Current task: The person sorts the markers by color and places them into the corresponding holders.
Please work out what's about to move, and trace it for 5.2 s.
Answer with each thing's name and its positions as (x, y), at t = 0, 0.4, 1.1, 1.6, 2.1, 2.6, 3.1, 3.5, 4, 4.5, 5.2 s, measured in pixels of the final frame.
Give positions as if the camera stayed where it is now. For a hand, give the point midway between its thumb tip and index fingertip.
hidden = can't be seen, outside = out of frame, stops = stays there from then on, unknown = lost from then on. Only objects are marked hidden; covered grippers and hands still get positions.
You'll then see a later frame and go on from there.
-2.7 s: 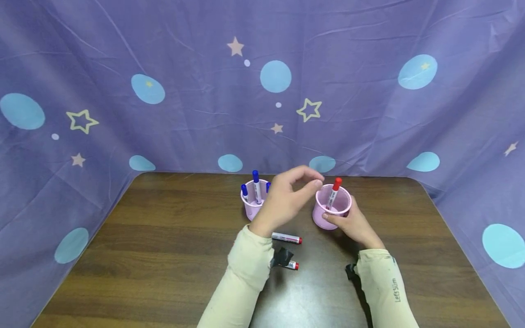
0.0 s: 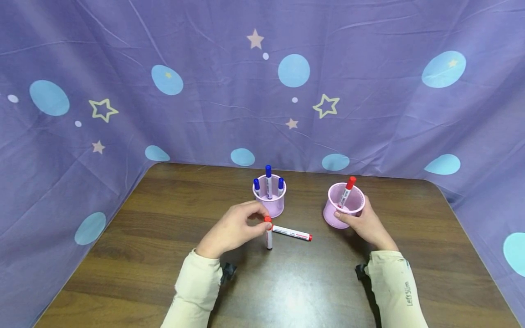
white marker with red cap: (269, 232) (275, 232) (276, 232) (282, 230) (299, 213) (331, 188) (338, 191) (337, 196) stops
left hand: (265, 225) (270, 225) (270, 225) (276, 218) (293, 203) (324, 177) (334, 180) stops

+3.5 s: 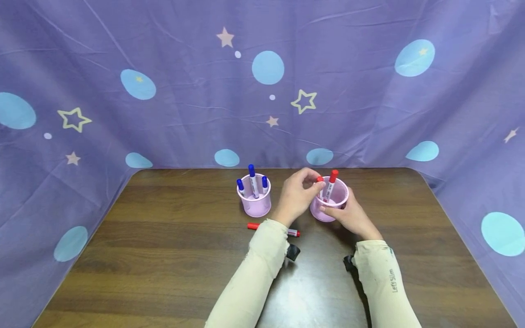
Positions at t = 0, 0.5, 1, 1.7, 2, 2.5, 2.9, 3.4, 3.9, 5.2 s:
left hand: (317, 182) (317, 183) (318, 181) (317, 179) (318, 179) (313, 179) (292, 217) (248, 230) (245, 233) (261, 220)

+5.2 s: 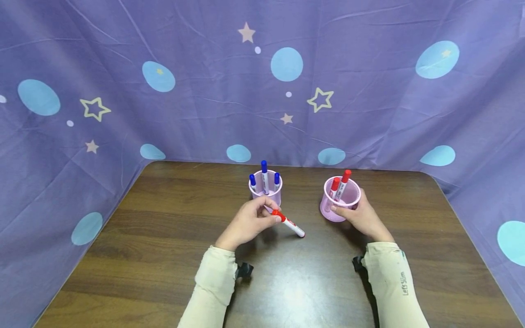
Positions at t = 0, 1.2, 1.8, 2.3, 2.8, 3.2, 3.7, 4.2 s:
white marker with red cap: (288, 223) (288, 227) (318, 204) (348, 185) (357, 177) (355, 186) (354, 190) (354, 191)
left hand: (273, 216) (285, 215) (309, 195) (334, 172) (348, 167) (353, 174) (353, 182) (350, 183)

